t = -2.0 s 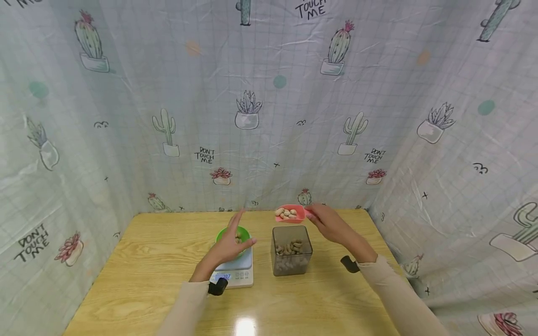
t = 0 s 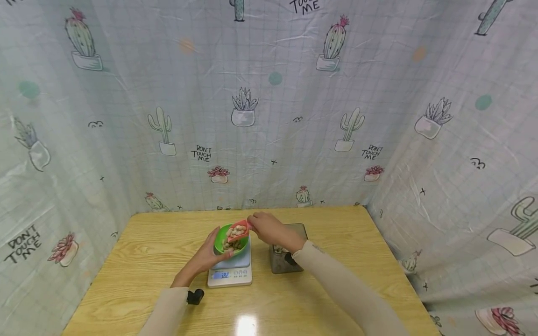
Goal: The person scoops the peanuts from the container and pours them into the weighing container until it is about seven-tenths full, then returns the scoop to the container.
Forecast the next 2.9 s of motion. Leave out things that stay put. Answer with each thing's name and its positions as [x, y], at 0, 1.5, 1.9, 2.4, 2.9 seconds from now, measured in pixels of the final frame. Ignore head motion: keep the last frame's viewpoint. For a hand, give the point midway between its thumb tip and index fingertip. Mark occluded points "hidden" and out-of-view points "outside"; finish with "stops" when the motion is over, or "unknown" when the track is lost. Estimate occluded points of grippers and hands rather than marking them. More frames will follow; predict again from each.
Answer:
pink plastic scoop: [240, 231] [249, 212] [266, 211] [290, 222] [287, 239]
right hand: [247, 228] [258, 210] [276, 211] [300, 223] [297, 237]

